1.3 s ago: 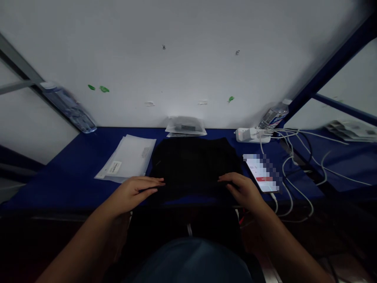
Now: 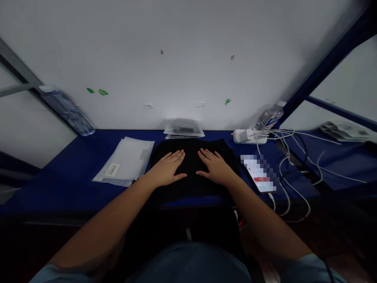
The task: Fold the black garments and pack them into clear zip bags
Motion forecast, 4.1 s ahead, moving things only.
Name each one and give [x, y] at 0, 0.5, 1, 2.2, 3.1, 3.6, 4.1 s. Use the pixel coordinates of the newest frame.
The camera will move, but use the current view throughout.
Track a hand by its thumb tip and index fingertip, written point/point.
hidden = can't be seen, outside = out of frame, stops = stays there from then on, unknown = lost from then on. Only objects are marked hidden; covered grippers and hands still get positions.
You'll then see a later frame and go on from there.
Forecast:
left hand: [185, 174]/[186, 155] [180, 166]/[186, 157] [182, 168]/[186, 156] [175, 157]/[179, 150] [180, 169]/[182, 152] [181, 172]/[179, 151] [181, 177]/[180, 154]
right hand: [197, 172]/[197, 153] [226, 167]/[211, 150] [229, 156]/[226, 140] [202, 153]/[201, 141] [223, 158]/[221, 146] [222, 158]/[222, 147] [214, 153]/[217, 139]

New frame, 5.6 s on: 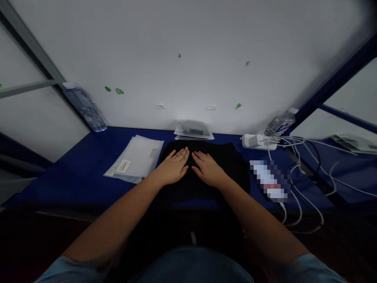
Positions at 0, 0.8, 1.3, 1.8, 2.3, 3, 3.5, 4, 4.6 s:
black garment: [192, 160] [189, 158] [191, 158] [191, 159] [196, 159] [200, 155] stops
clear zip bag: [135, 157] [135, 157] [134, 157] [134, 156] [170, 156] [173, 155] stops
left hand: [186, 166]/[190, 153] [172, 159]/[169, 148] [156, 162]/[152, 154] [150, 160]/[152, 160] [181, 164]/[180, 158] [185, 158]/[188, 149] [189, 163]/[190, 150] [188, 158]/[189, 149] [187, 160]/[188, 154]
right hand: [193, 168]/[191, 154] [187, 179]/[186, 154] [190, 180]/[185, 156] [191, 178]/[185, 157] [199, 169]/[188, 153] [211, 161]/[203, 144] [205, 164]/[195, 148] [207, 159]/[200, 144] [206, 159]/[200, 145]

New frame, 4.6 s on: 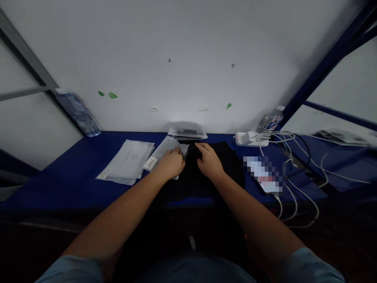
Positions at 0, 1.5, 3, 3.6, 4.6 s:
clear zip bag: [167, 156] [168, 158] [171, 155] [175, 154] [174, 155]
left hand: [181, 160]/[183, 154] [184, 158]/[184, 151] [187, 153]/[186, 146] [190, 156]/[188, 144] [191, 160]/[185, 146]
right hand: [201, 158]/[193, 144] [187, 168]/[186, 160] [193, 162]/[187, 160] [195, 162]/[191, 156] [196, 163]/[194, 158]

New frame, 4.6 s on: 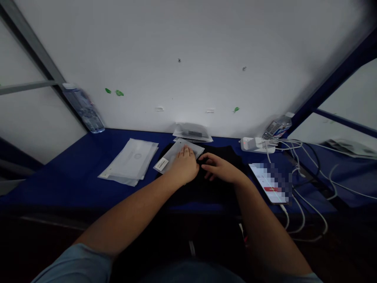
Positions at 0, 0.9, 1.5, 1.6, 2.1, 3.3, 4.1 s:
left hand: [195, 163]/[190, 148] [198, 159]/[193, 146] [198, 153]/[195, 145] [198, 155]/[194, 146] [198, 176]/[199, 157] [183, 176]/[197, 159] [188, 171]/[198, 154]
right hand: [201, 167]/[199, 161] [200, 168]/[190, 157] [206, 164]/[199, 152] [206, 163]/[203, 153] [206, 159]/[207, 155] [204, 160]/[201, 156] [200, 163]/[193, 163]

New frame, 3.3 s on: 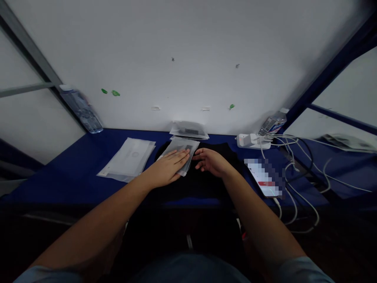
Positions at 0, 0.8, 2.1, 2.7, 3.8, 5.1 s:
black garment: [184, 153] [184, 154] [184, 154] [185, 154] [187, 158] [191, 124]
clear zip bag: [179, 156] [179, 156] [180, 157] [181, 157] [183, 157] [187, 123]
left hand: [179, 173]/[192, 156] [183, 168]/[192, 151] [183, 168]/[194, 154] [184, 172]/[193, 156] [168, 171]/[187, 162] [188, 127]/[195, 118]
right hand: [199, 157]/[196, 154] [195, 160]/[188, 160] [186, 168]/[185, 172] [194, 158]/[192, 163] [208, 159]/[207, 161] [200, 164]/[199, 152]

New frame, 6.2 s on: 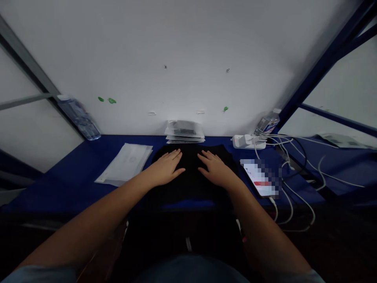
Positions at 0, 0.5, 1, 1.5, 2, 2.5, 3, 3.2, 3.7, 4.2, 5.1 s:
left hand: [184, 168]/[183, 154] [179, 180]/[179, 163] [173, 184]/[181, 175] [170, 188]/[178, 178] [160, 181]/[174, 172] [157, 193]/[171, 185] [157, 183]/[163, 175] [161, 158]/[165, 156] [179, 163]/[180, 152] [184, 176]/[182, 157] [175, 179]/[184, 167]
right hand: [200, 170]/[197, 156] [203, 181]/[203, 166] [213, 185]/[203, 175] [228, 181]/[214, 170] [233, 186]/[220, 172] [242, 199]/[222, 186] [237, 177]/[230, 174] [225, 154]/[224, 152] [208, 157]/[205, 150] [199, 173]/[200, 157] [227, 176]/[215, 165]

